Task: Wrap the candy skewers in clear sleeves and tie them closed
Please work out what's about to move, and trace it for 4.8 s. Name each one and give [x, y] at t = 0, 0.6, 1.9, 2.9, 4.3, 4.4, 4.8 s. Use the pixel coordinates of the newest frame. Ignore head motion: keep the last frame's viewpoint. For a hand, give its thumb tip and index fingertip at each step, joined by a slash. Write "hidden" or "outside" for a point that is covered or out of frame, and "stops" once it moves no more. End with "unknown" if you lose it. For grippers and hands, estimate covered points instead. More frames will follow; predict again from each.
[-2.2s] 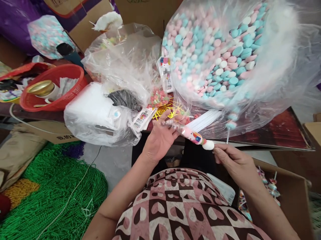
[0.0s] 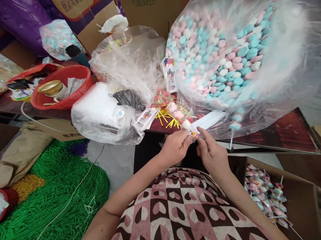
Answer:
pink and white candy skewer: [181, 118] [176, 118] [195, 125] [142, 116] stops
clear printed sleeve: [181, 118] [176, 118] [195, 124] [141, 113] stops
left hand: [195, 134]/[190, 143] [181, 124]/[190, 126] [189, 137]/[192, 149] [147, 121]/[152, 126] stops
right hand: [199, 138]/[196, 129] [193, 141]/[187, 133] [187, 135]/[188, 126] [173, 117]/[173, 120] [164, 113]/[165, 115] [168, 111]/[167, 113] [169, 114]/[170, 116]

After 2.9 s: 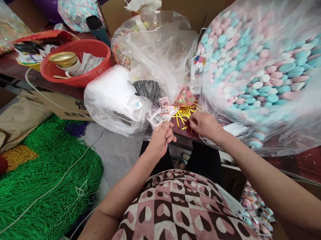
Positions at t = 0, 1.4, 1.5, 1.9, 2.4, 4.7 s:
pink and white candy skewer: [165, 112] [162, 113] [162, 113] [163, 113] [163, 112] [192, 115]
clear printed sleeve: [165, 109] [161, 110] [161, 110] [163, 110] [162, 110] [193, 112]
left hand: [171, 119]/[172, 125] [168, 121]/[169, 126] [167, 121]/[169, 127] [168, 121]/[170, 127] [168, 121]/[170, 127] [188, 125]/[184, 136]
right hand: [192, 120]/[190, 122] [183, 113]/[181, 115] [187, 113]/[185, 114] [188, 115]/[187, 117] [189, 115]/[187, 112] [195, 131]/[191, 133]

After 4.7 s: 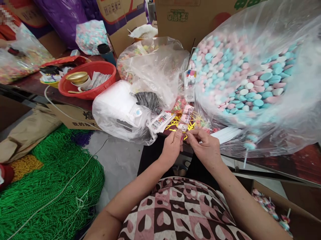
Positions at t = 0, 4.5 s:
left hand: [182, 128]/[180, 139] [206, 141]/[208, 140]
right hand: [189, 133]/[186, 135] [304, 216]/[305, 218]

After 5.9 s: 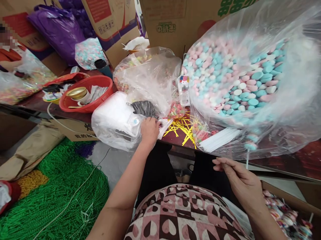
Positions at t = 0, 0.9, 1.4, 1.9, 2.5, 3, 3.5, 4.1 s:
blue and pink candy skewer: [252, 139] [252, 139] [252, 139] [252, 139] [252, 139] [303, 151] [236, 153] [225, 162]
clear printed sleeve: [161, 127] [195, 148] [199, 148] [198, 147] [204, 142] [206, 144] [199, 145] [205, 151]
left hand: [160, 121]/[157, 123] [197, 148]/[194, 142] [194, 146]/[188, 154] [191, 138]/[187, 146] [194, 139]/[190, 147] [192, 138]/[194, 147] [187, 137]/[190, 148] [191, 141]/[186, 149]
right hand: [222, 164]/[217, 159] [202, 142]/[202, 143] [206, 147]/[205, 139] [206, 145]/[204, 135] [250, 162]/[246, 173] [279, 175]/[271, 173] [265, 193]/[253, 184] [272, 190]/[264, 182]

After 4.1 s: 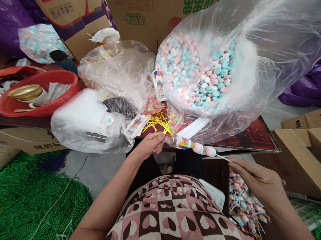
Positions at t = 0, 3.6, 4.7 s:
blue and pink candy skewer: [199, 149] [166, 138] [166, 137]
clear printed sleeve: [178, 141] [157, 131] [162, 131]
left hand: [165, 134]/[162, 143] [152, 115]/[161, 121] [165, 122]/[168, 125]
right hand: [230, 164]/[226, 160] [186, 152]/[184, 162] [179, 152]/[176, 152]

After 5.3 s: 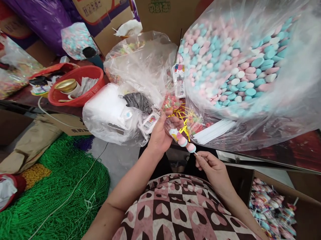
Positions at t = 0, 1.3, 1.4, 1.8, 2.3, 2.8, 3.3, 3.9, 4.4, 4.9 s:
blue and pink candy skewer: [182, 140] [185, 137] [184, 141] [181, 135] [184, 137] [180, 139] [179, 135] [182, 128] [191, 126] [193, 129]
clear printed sleeve: [174, 132] [181, 131] [179, 135] [178, 132] [181, 130] [178, 135] [177, 133] [182, 128] [191, 124] [193, 127]
left hand: [166, 111]/[172, 114] [186, 127]/[188, 123] [184, 123]/[186, 123] [184, 125]/[186, 127] [176, 124]/[186, 126] [172, 118]/[179, 125] [181, 124]/[183, 128] [192, 136]/[197, 133] [198, 140]/[196, 142] [196, 142]/[195, 146]
right hand: [197, 155]/[195, 157] [197, 153]/[193, 159] [195, 154]/[191, 159] [195, 152]/[190, 152] [194, 155]/[190, 160] [195, 158]/[191, 163] [192, 155]/[189, 155] [194, 151]/[192, 157] [192, 152]/[190, 156] [197, 143]/[196, 139]

